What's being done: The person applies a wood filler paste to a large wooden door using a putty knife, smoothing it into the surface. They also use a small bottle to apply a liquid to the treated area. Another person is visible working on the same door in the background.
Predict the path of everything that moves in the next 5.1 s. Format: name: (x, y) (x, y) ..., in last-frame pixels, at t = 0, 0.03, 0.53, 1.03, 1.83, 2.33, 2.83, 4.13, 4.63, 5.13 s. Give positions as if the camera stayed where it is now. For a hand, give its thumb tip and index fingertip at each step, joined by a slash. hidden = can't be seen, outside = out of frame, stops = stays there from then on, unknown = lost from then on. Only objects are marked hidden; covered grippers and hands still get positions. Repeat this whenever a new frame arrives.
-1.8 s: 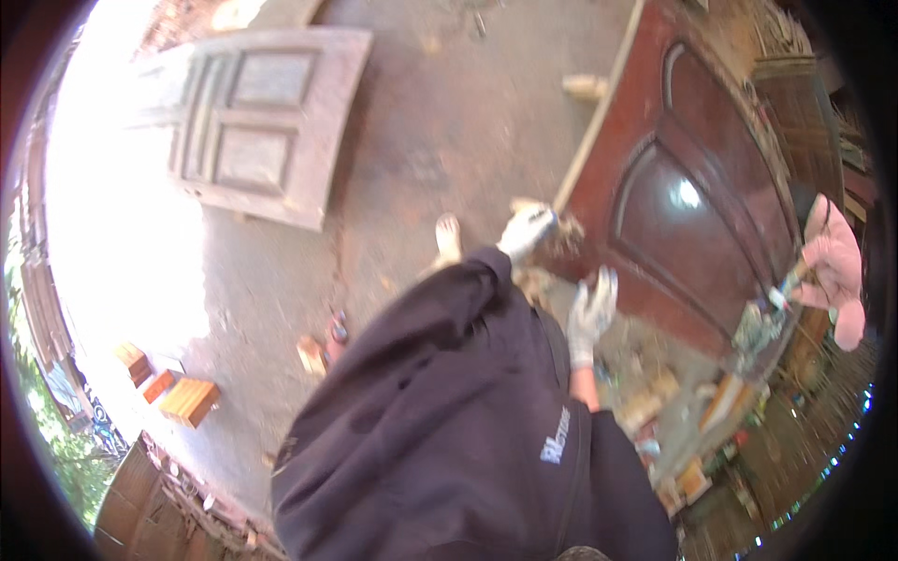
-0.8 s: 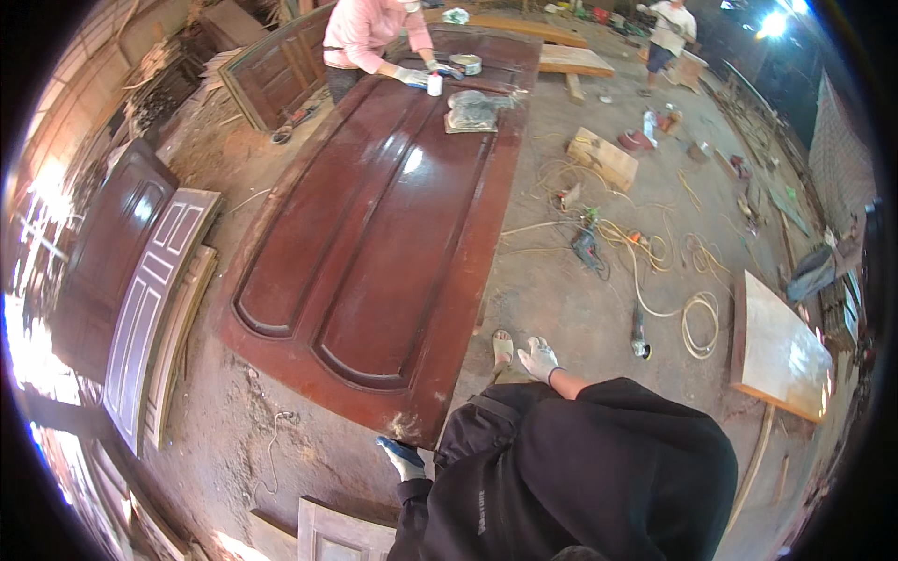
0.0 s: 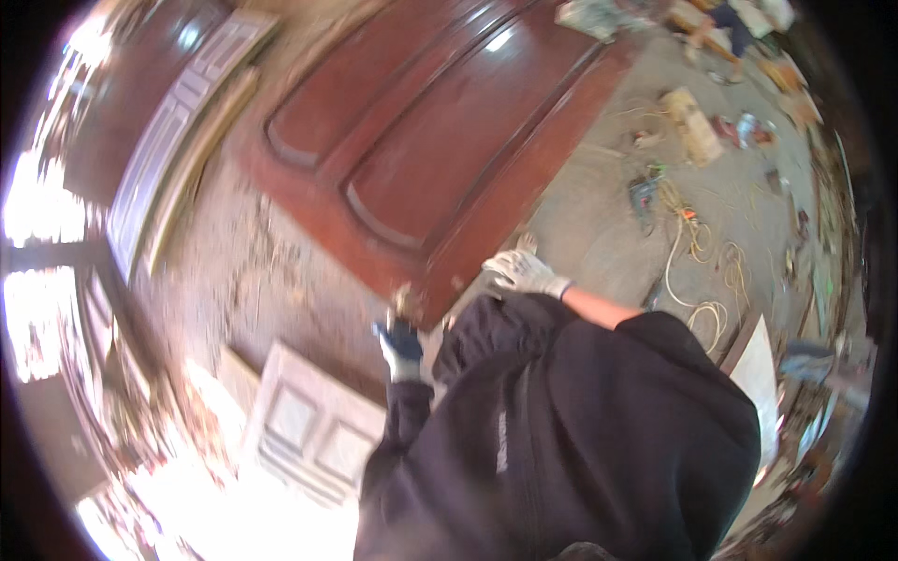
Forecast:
small dark putty knife: (403, 337) (400, 336) (420, 328) (422, 315) (406, 309) (409, 313) (409, 315) (408, 311) (406, 309) (406, 302)
left hand: (371, 323)/(397, 302) (371, 324)/(398, 306) (392, 312)/(407, 294) (406, 312)/(407, 300) (430, 305)/(404, 299) (414, 314)/(396, 306) (417, 314)/(397, 305) (413, 311)/(399, 305) (414, 310)/(397, 303) (432, 299)/(401, 293)
right hand: (499, 280)/(493, 265) (485, 292)/(473, 280) (451, 305)/(432, 283) (425, 317)/(403, 291) (442, 313)/(422, 289) (424, 315)/(403, 291) (428, 319)/(407, 296) (419, 309)/(409, 290) (426, 310)/(415, 288) (438, 293)/(428, 266)

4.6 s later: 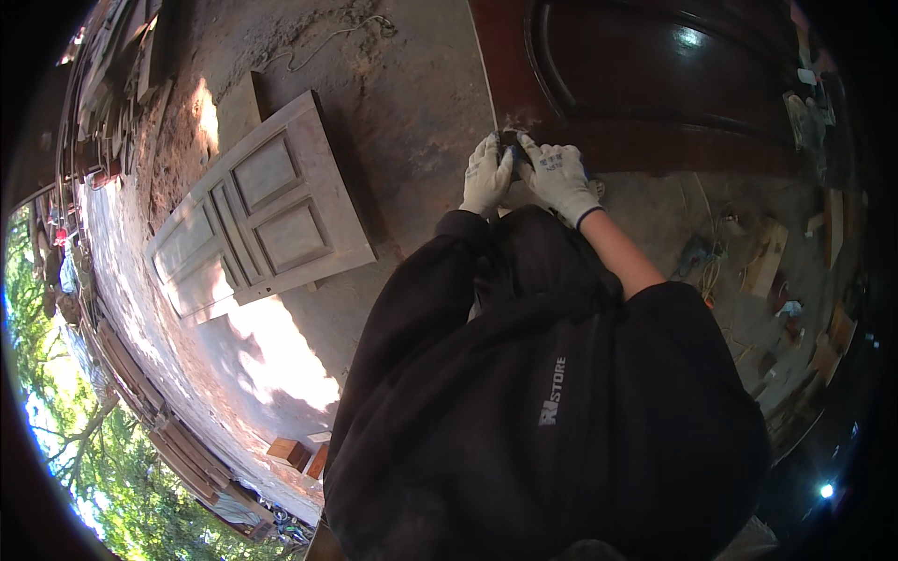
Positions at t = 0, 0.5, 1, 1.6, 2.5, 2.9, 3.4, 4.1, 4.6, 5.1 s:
small dark putty knife: (502, 146) (510, 140) (490, 137) hidden hidden hidden hidden hidden hidden (692, 331)
left hand: (512, 152)/(495, 134) (534, 159)/(513, 128) (510, 158)/(501, 127) (519, 169)/(512, 150) (536, 94)/(525, 69) (551, 40)/(530, 28) (626, 71)/(594, 52) (659, 121)/(640, 113) (704, 224)/(690, 222) (685, 289)/(681, 290)
right hand: (521, 163)/(525, 137) (543, 160)/(554, 132) (528, 159)/(527, 131) (534, 164)/(525, 141) (540, 215)/(535, 190) (686, 256)/(680, 245) (801, 251)/(794, 239) (829, 144)/(828, 144) (810, 107)/(807, 110) (842, 143)/(842, 144)

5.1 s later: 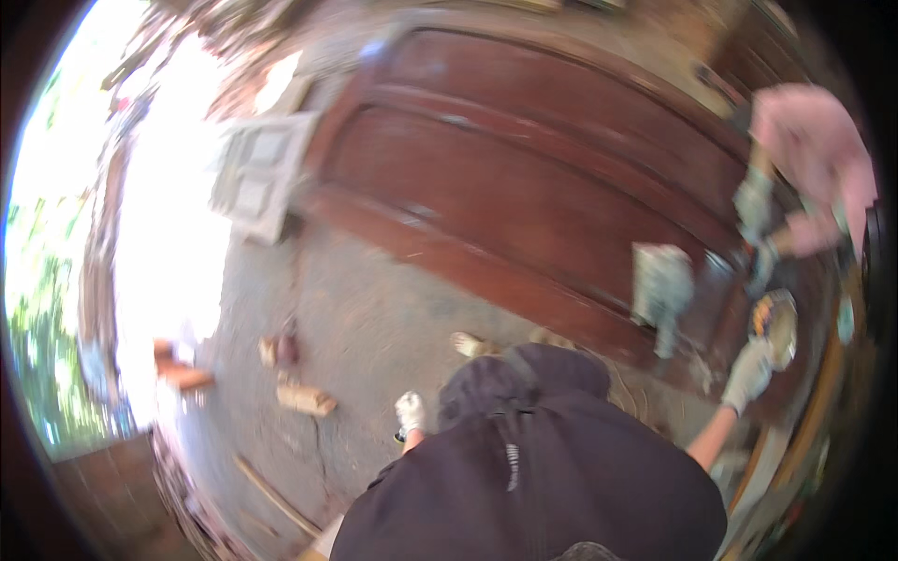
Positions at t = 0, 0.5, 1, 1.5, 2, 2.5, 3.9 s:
round tin of wood filler: (775, 328) (477, 137) (352, 137) (383, 145) (360, 138) stops
small dark putty knife: (400, 435) (368, 430) hidden hidden hidden (310, 191) hidden
left hand: (415, 394)/(417, 397) (365, 383)/(377, 383) (342, 384)/(351, 390) (263, 247)/(271, 249) (293, 188)/(300, 182) (305, 198)/(314, 183) (303, 200)/(310, 181)
right hand: (757, 343)/(759, 346) (487, 174)/(489, 179) (364, 150)/(372, 147) (381, 136)/(387, 129) (315, 162)/(320, 161) (311, 187)/(315, 179) (308, 195)/(310, 178)

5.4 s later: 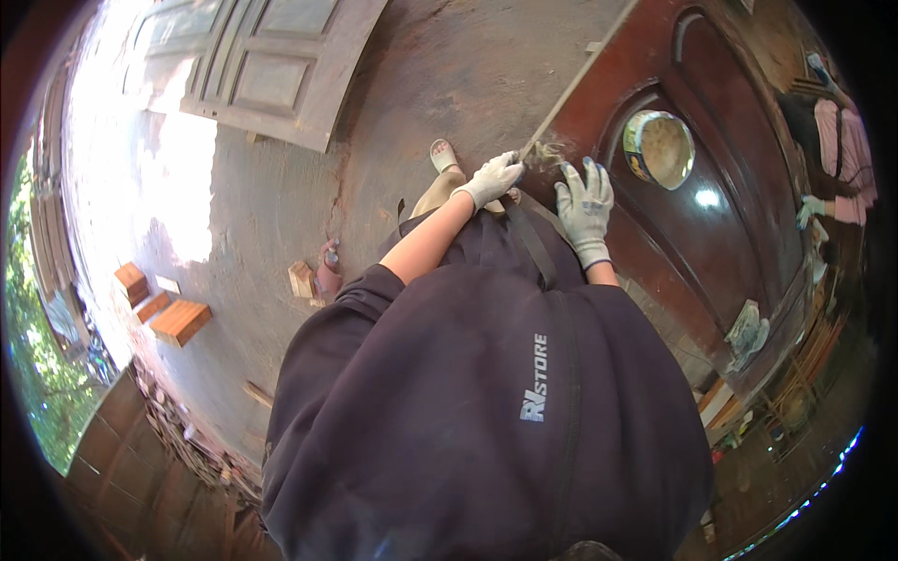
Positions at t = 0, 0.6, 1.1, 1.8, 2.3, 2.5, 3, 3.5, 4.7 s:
small dark putty knife: (516, 160) (520, 167) (515, 160) (508, 151) (527, 157) (524, 151) stops
left hand: (516, 172)/(518, 162) (525, 177)/(525, 157) (507, 157)/(518, 148) (508, 156)/(508, 145) (522, 170)/(528, 147) (520, 162)/(525, 139) (518, 155)/(524, 139) stops
right hand: (560, 188)/(568, 166) (545, 215)/(550, 186) (546, 218)/(559, 194) (538, 197)/(543, 175) (546, 196)/(544, 162) (541, 186)/(539, 153) (546, 185)/(551, 150) (546, 188)/(551, 157) (545, 199)/(552, 169)

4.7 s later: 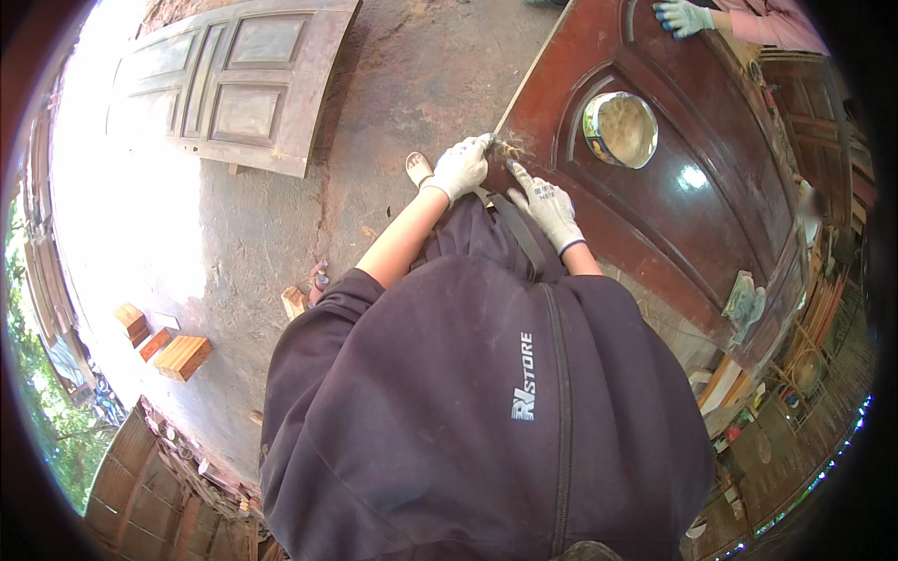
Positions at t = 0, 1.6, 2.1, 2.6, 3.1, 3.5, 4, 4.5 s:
left hand: (480, 155)/(489, 139) (480, 161)/(488, 145) (480, 157)/(489, 140) (479, 157)/(488, 139) (481, 158)/(488, 140) (482, 157)/(489, 135) (492, 179)/(504, 153) (479, 164)/(480, 144)
right hand: (511, 195)/(515, 164) (507, 179)/(513, 151) (512, 182)/(516, 157) (520, 181)/(524, 155) (516, 188)/(516, 162) (517, 184)/(519, 156) (532, 179)/(544, 151) (509, 187)/(513, 156)

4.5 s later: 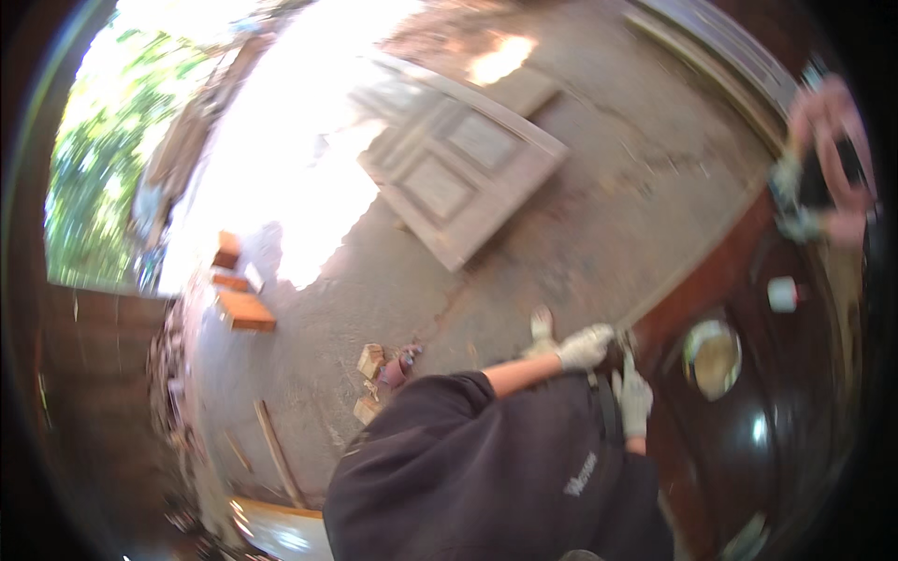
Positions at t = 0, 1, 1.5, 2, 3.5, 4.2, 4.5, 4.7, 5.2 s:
right hand: (615, 374)/(631, 351) (618, 365)/(626, 347) (619, 362)/(627, 343) (611, 352)/(625, 333) (628, 382)/(650, 362) (714, 355)/(721, 351) (712, 343)/(719, 339) (719, 348)/(725, 346) (639, 370)/(645, 369)

